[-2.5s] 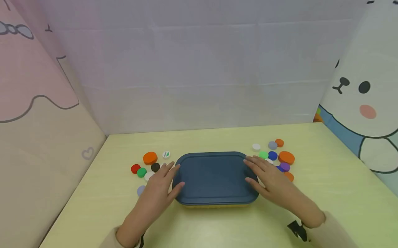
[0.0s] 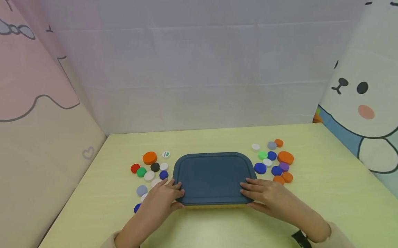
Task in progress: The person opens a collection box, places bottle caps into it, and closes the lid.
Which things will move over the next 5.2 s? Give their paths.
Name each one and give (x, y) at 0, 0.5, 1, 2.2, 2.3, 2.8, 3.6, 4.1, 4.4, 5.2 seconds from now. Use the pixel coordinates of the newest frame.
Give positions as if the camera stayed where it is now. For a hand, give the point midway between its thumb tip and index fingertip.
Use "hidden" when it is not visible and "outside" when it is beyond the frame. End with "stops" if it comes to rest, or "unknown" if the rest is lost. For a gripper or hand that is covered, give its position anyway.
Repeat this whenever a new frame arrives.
dark blue box lid: (215, 178) (215, 174) (216, 165) (215, 136) (214, 135) (212, 135) (212, 139) (212, 143) stops
left hand: (184, 201) (184, 191) (182, 177) (179, 140) (180, 139) (182, 139) (180, 141) (181, 143) (183, 145) (186, 141)
right hand: (241, 199) (244, 192) (254, 168) (249, 126) (246, 122) (239, 119) (235, 126) (234, 132) stops

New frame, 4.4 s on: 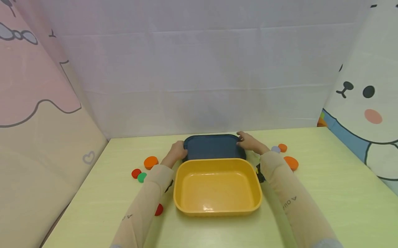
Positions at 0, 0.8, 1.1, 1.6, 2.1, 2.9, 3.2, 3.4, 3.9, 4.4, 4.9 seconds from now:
blue bottle cap: (263, 174) (263, 174) (263, 174) (263, 174) (263, 174) (263, 174) (262, 174) (262, 174) (263, 174) (262, 169) (254, 160)
left hand: (185, 149) (188, 145) (188, 145) (187, 150) (186, 161) (181, 172) stops
right hand: (236, 138) (236, 136) (243, 134) (254, 140) (261, 152) (258, 172) (259, 174) (260, 175) (263, 175) (261, 170) (253, 160)

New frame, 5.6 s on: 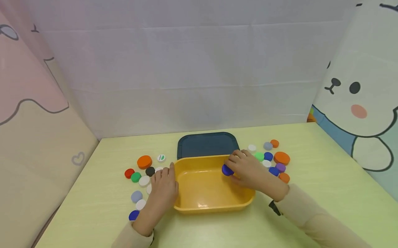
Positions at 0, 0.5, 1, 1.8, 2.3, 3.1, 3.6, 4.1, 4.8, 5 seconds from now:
blue bottle cap: (228, 169) (225, 176) stops
light green bottle cap: (259, 156) (259, 156) (259, 156) (259, 156) (259, 156) (259, 156) (258, 154) (250, 152) (229, 175) (228, 183)
right hand: (227, 172) (225, 177) (225, 178) (243, 154) (258, 152) (259, 157) (260, 155) (249, 153) (228, 177) (227, 184)

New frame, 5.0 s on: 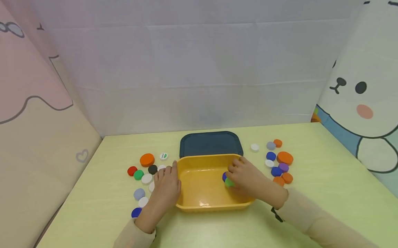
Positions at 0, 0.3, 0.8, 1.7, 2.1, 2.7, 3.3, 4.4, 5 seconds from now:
light green bottle cap: (229, 182) (231, 187) (232, 189) stops
white bottle cap: (254, 147) (254, 147) (254, 147) (254, 147) (254, 147) (254, 147) (253, 147) (255, 146) (239, 150)
right hand: (228, 183) (230, 188) (230, 189) (244, 152) (251, 146) (253, 148) (254, 148) (255, 148) (242, 153)

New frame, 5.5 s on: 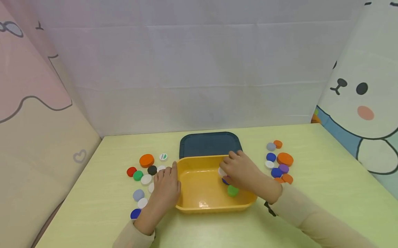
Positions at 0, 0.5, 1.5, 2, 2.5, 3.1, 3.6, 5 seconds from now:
white bottle cap: (222, 171) (217, 184) stops
white bottle cap: (269, 164) (269, 164) (269, 164) (269, 164) (269, 164) (269, 164) (269, 164) (242, 157)
right hand: (223, 173) (218, 185) (227, 173) (251, 159) (266, 162) (269, 164) (268, 165) (242, 157)

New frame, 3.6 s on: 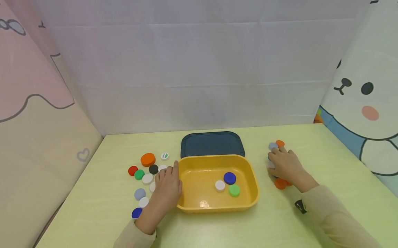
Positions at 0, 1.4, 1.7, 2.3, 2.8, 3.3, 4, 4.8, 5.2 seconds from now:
white bottle cap: (271, 164) (244, 157) (232, 162) (222, 171) (219, 175) stops
right hand: (270, 165) (244, 157) (232, 164) (221, 172) (218, 176) (217, 176) (238, 162) (273, 166) (279, 173)

